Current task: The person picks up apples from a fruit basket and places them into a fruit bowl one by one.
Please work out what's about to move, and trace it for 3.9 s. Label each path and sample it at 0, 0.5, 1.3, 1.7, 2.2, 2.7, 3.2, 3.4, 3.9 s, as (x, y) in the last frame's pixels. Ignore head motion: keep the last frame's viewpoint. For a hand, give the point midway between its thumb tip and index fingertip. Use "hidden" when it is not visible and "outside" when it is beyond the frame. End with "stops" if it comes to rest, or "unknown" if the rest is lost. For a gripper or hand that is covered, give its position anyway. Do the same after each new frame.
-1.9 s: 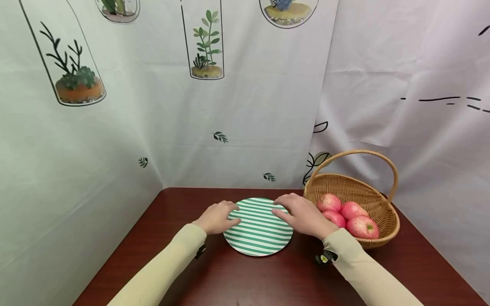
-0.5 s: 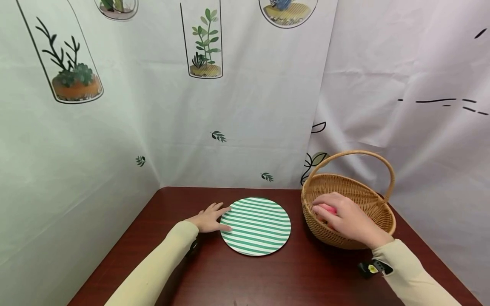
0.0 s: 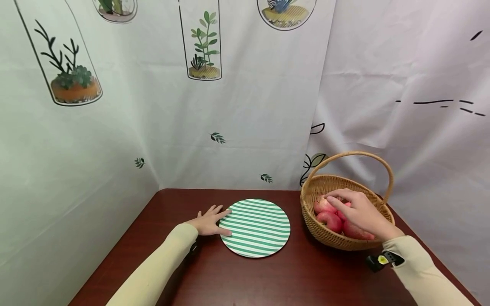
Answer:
right hand: (326, 201) (329, 192) (328, 183) (329, 182) (335, 186) (338, 189) (340, 195) (343, 198) (345, 210)

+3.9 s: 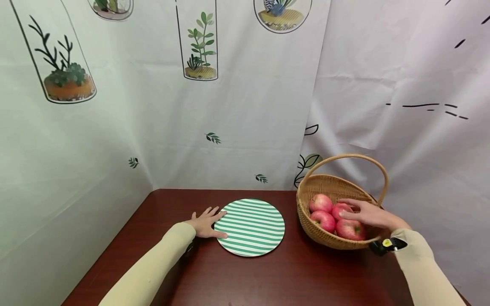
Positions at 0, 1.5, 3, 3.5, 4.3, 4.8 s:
red apple: (351, 229) (352, 232) (352, 232) (352, 232) (351, 227) (348, 218)
right hand: (338, 209) (346, 221) (344, 234) (344, 235) (344, 223) (341, 216)

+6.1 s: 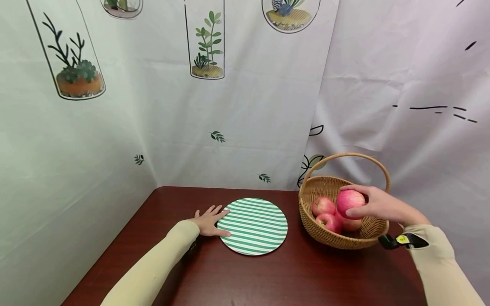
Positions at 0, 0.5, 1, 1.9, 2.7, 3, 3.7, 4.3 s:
red apple: (351, 204) (344, 198) (332, 194) (303, 190) (280, 190) (274, 191) (262, 194) (253, 198)
right hand: (342, 203) (335, 199) (323, 197) (293, 193) (272, 196) (266, 196) (254, 198) (246, 203)

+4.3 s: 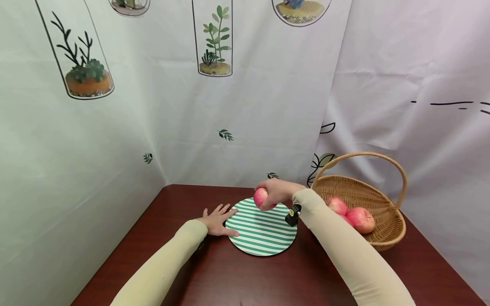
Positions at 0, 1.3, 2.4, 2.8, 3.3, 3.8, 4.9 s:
red apple: (262, 198) (251, 202) (248, 204) (245, 203) (244, 203) (245, 202) (248, 204)
right hand: (254, 203) (242, 205) (239, 207) (236, 205) (235, 204) (235, 203) (242, 204)

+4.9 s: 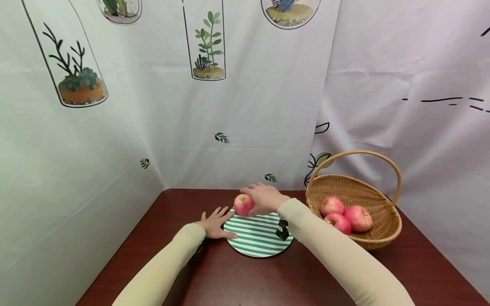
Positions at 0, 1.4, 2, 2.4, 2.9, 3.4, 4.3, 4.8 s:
right hand: (239, 206) (268, 206) (284, 205) (296, 204) (309, 200) (319, 203) (326, 196) (329, 193)

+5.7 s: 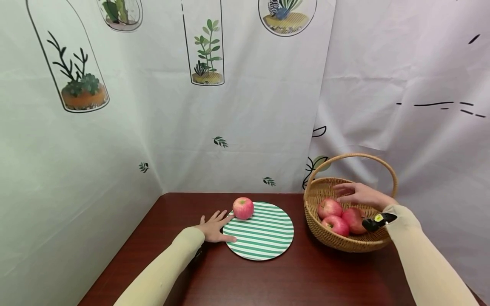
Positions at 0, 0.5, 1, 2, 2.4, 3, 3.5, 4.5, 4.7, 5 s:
red apple: (330, 209) (330, 209) (330, 209) (330, 209) (329, 208) (326, 206) (324, 205) (321, 203) stops
right hand: (334, 196) (331, 196) (330, 203) (323, 208) (320, 208) (316, 208) (314, 206) (312, 204) stops

